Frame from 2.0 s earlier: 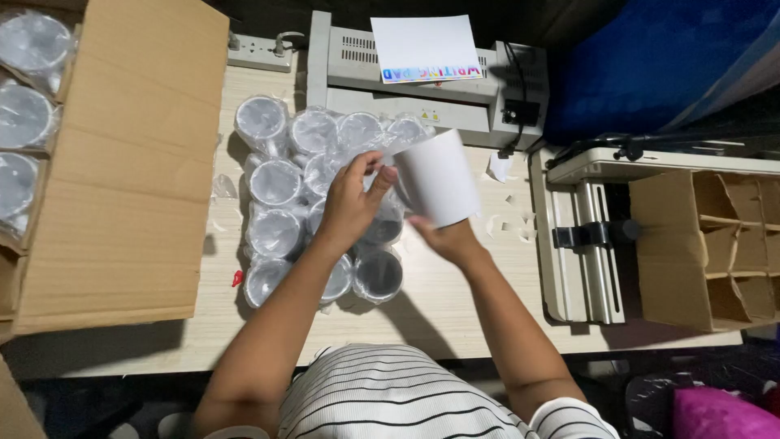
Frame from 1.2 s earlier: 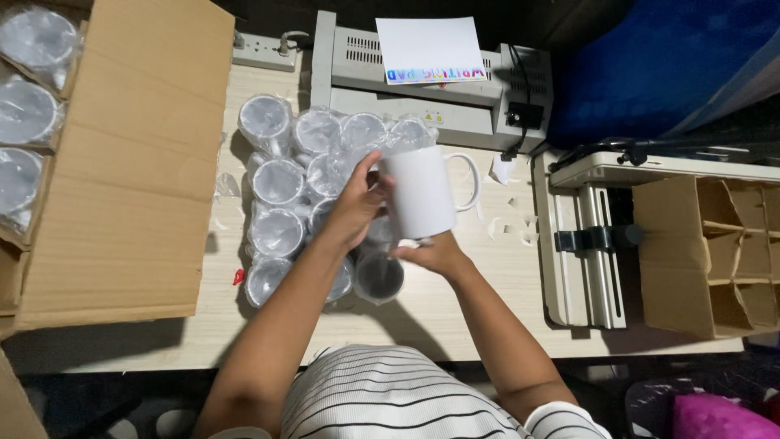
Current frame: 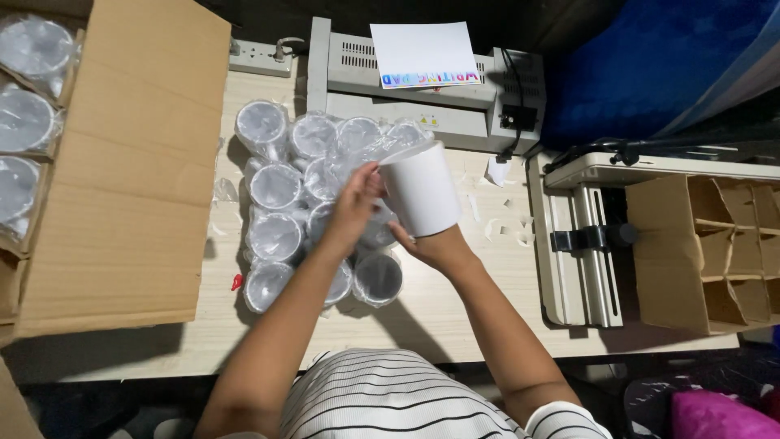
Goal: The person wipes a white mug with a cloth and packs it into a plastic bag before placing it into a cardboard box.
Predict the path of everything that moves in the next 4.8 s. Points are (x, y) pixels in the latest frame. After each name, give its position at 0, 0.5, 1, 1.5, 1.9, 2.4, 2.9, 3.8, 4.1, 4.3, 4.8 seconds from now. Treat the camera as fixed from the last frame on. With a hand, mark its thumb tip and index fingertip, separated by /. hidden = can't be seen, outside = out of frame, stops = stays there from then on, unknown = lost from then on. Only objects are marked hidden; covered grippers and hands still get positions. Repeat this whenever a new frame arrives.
white ceramic mug: (420, 189) (395, 182) (399, 174) (371, 171) (400, 196) (393, 186) (391, 206) (422, 245) (417, 237) (416, 218) (395, 199)
striped cloth: hidden (406, 237) (453, 198) (499, 160) (455, 162) (439, 179) (419, 166) (428, 192) (422, 185) (435, 172) (431, 180)
left hand: (377, 175)/(379, 167) (351, 179)/(391, 170) (379, 178)/(383, 158) (359, 177)/(348, 158) (394, 212)/(384, 163) (400, 193)/(369, 161) (372, 201)/(380, 177) (402, 214)/(418, 205) (393, 195)/(414, 203) (381, 177)/(411, 195) (373, 182)/(393, 182)
right hand: (389, 228)/(387, 199) (439, 188)/(403, 173) (410, 211)/(399, 179) (496, 197)/(496, 185) (455, 180)/(463, 154) (467, 188)/(451, 183) (451, 210)/(437, 178) (458, 202)/(436, 197) (442, 187)/(422, 190) (464, 159)/(444, 166) (427, 204)/(419, 193)

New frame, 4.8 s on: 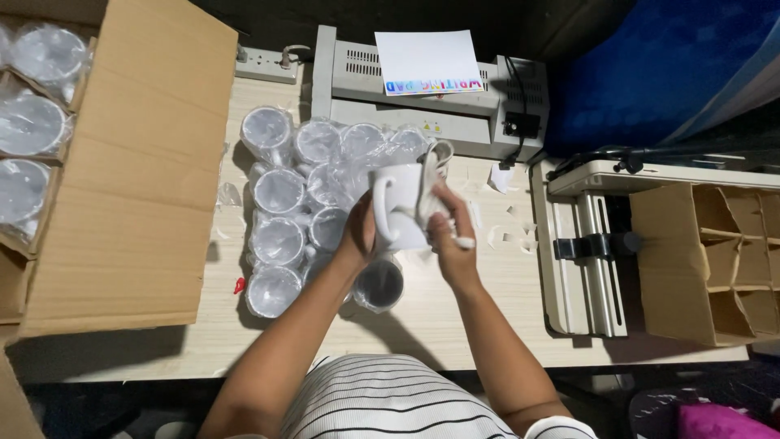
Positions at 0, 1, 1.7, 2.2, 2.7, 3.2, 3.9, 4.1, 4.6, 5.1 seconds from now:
white ceramic mug: (400, 207) (427, 217) (416, 192) (412, 191) (377, 175) (381, 174) (445, 209) (463, 216) (468, 227) (438, 246)
striped cloth: (436, 189) (436, 165) (422, 248) (454, 204) (457, 227) (427, 257) (430, 284) stops
clear plastic bag: (360, 171) (360, 171) (360, 171) (360, 171) (360, 171) (360, 171) (360, 171) (360, 171) (385, 175) (370, 179)
left hand: (378, 191)/(398, 191) (380, 184)/(394, 181) (399, 190)/(401, 176) (394, 187)/(402, 190) (340, 164)/(380, 170) (341, 161)/(386, 167) (440, 227)/(411, 196) (417, 211)/(417, 197) (392, 209)/(397, 200) (369, 202)/(368, 191)
right hand: (431, 213)/(424, 202) (483, 198)/(444, 175) (461, 186)/(423, 185) (449, 195)/(443, 195) (446, 229)/(452, 227) (426, 284)/(430, 250) (454, 218)/(454, 204) (479, 220)/(471, 213) (483, 231)/(474, 227) (449, 234)/(451, 215)

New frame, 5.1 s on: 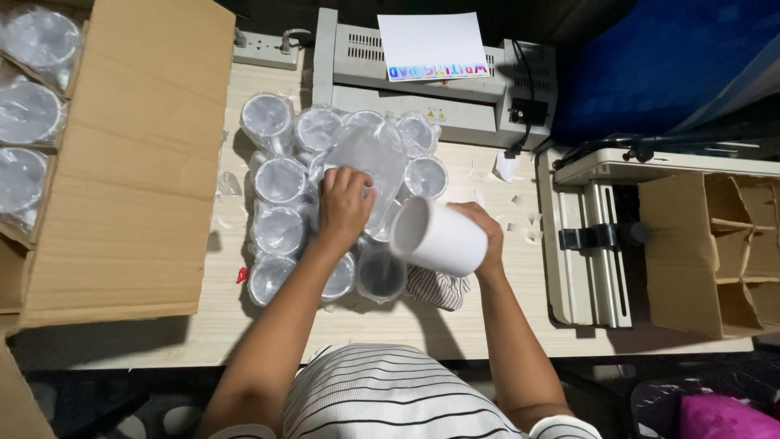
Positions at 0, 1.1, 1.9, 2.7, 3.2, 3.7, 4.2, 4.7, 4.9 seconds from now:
white ceramic mug: (440, 237) (400, 211) (416, 201) (405, 190) (398, 178) (393, 178) (376, 176) (379, 171) (380, 170)
clear plastic bag: (369, 168) (343, 176) (388, 176) (380, 180) (380, 181) (380, 187) (367, 185) (363, 178) (375, 181)
left hand: (370, 192)/(369, 181) (374, 229)/(410, 225) (373, 211)/(369, 192) (374, 193)/(379, 178) (384, 209)/(382, 207) (365, 204)/(369, 215) (381, 220)/(393, 199) (381, 223)/(389, 213) (360, 198)/(359, 186)
right hand: (452, 224)/(454, 205) (423, 202)/(410, 192) (434, 204)/(437, 186) (418, 173)/(425, 167) (404, 164)/(420, 165) (401, 167)/(417, 171) (391, 165)/(408, 168) stops

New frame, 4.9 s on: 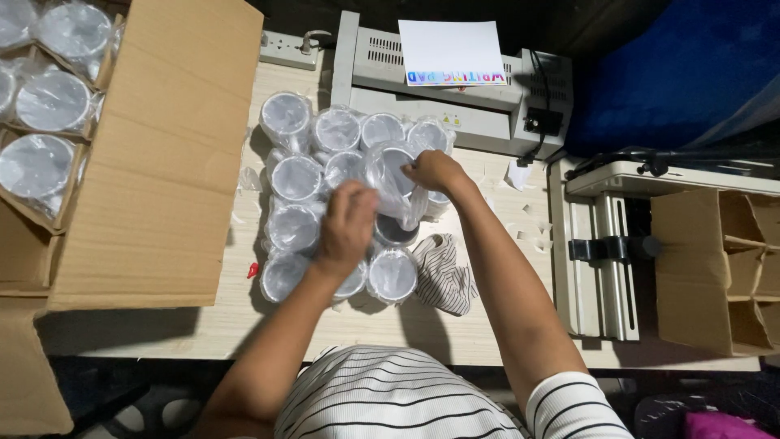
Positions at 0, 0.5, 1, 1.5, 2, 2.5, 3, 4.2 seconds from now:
clear plastic bag: (394, 185) (410, 168) (404, 170) (392, 181) (409, 182) (385, 176) (379, 175) (386, 182)
left hand: (375, 201)/(375, 190) (385, 210)/(386, 193) (388, 208)/(386, 197) (380, 206)/(384, 197) (389, 209)/(387, 198) (383, 210)/(382, 196) (391, 217)/(388, 195) (402, 205)/(390, 204)
right hand: (404, 169)/(421, 179) (433, 149)/(424, 145) (412, 152)/(422, 100) (392, 161)/(389, 162) (420, 216)/(433, 155) (389, 186)/(386, 178) (387, 185)/(381, 181) (394, 168)/(388, 159)

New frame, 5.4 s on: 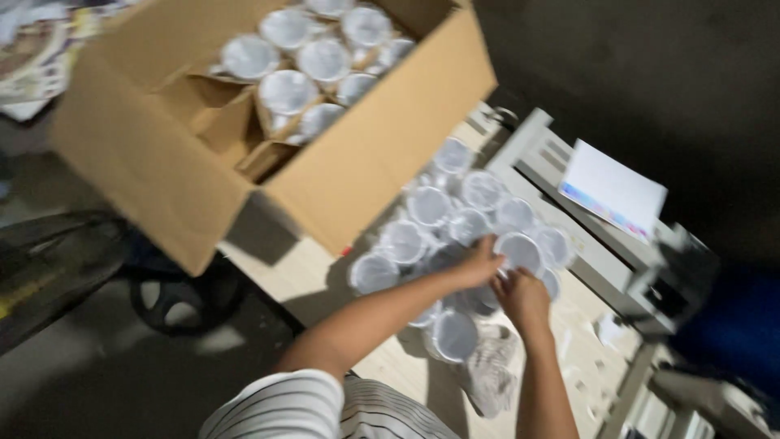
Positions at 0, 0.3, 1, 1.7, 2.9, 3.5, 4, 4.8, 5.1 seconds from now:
white ceramic mug: (517, 256) (528, 237) (283, 39) (238, 81) (261, 122) (253, 118) (242, 103) hidden hidden
clear plastic bag: (517, 259) (528, 240) (283, 41) (238, 82) (261, 124) (253, 120) (243, 104) hidden hidden
left hand: (504, 257)/(496, 236) (519, 251)/(511, 216) (282, 16)/outside (215, 78)/(228, 70) (269, 106)/(271, 106) (267, 98)/(267, 98) (262, 95)/(253, 83) (496, 301)/(509, 283) (512, 315)/(525, 287)
right hand: (493, 280)/(505, 281) (510, 268)/(519, 265) (314, 58)/(291, 48) (268, 78)/(249, 74) (279, 110)/(278, 109) (281, 109)/(271, 107) (343, 60)/(344, 31) (548, 295)/(573, 287) (541, 296)/(563, 281)

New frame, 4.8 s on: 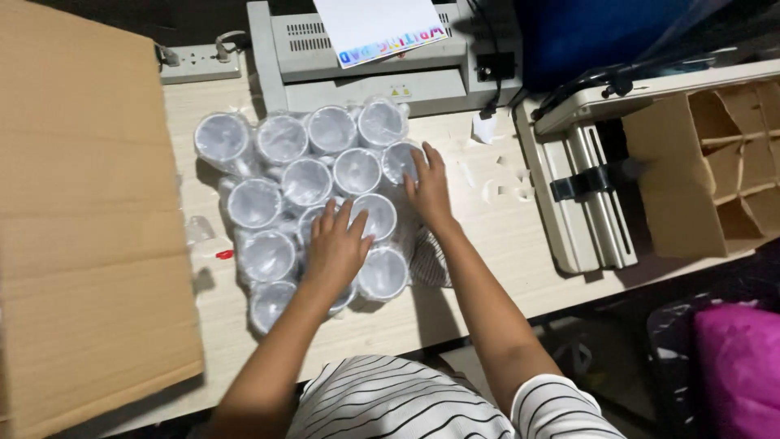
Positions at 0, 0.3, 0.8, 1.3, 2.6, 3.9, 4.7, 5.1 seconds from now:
plastic-wrapped white mug: (403, 165) (397, 167) (389, 174) (409, 181) (338, 203) stops
left hand: (369, 242)/(363, 216) (399, 224)/(384, 194) (387, 223)/(375, 196) (394, 221)/(380, 194) (325, 212)/(305, 198) (315, 244)/(299, 215) (291, 180)/(290, 183) (289, 198)/(285, 194)
right hand: (407, 175)/(415, 149) (406, 177)/(407, 148) (406, 176)/(408, 154) (421, 185)/(419, 160) (355, 194)/(350, 173) (380, 214)/(372, 195) (351, 172)/(351, 178) (374, 196)/(373, 181)

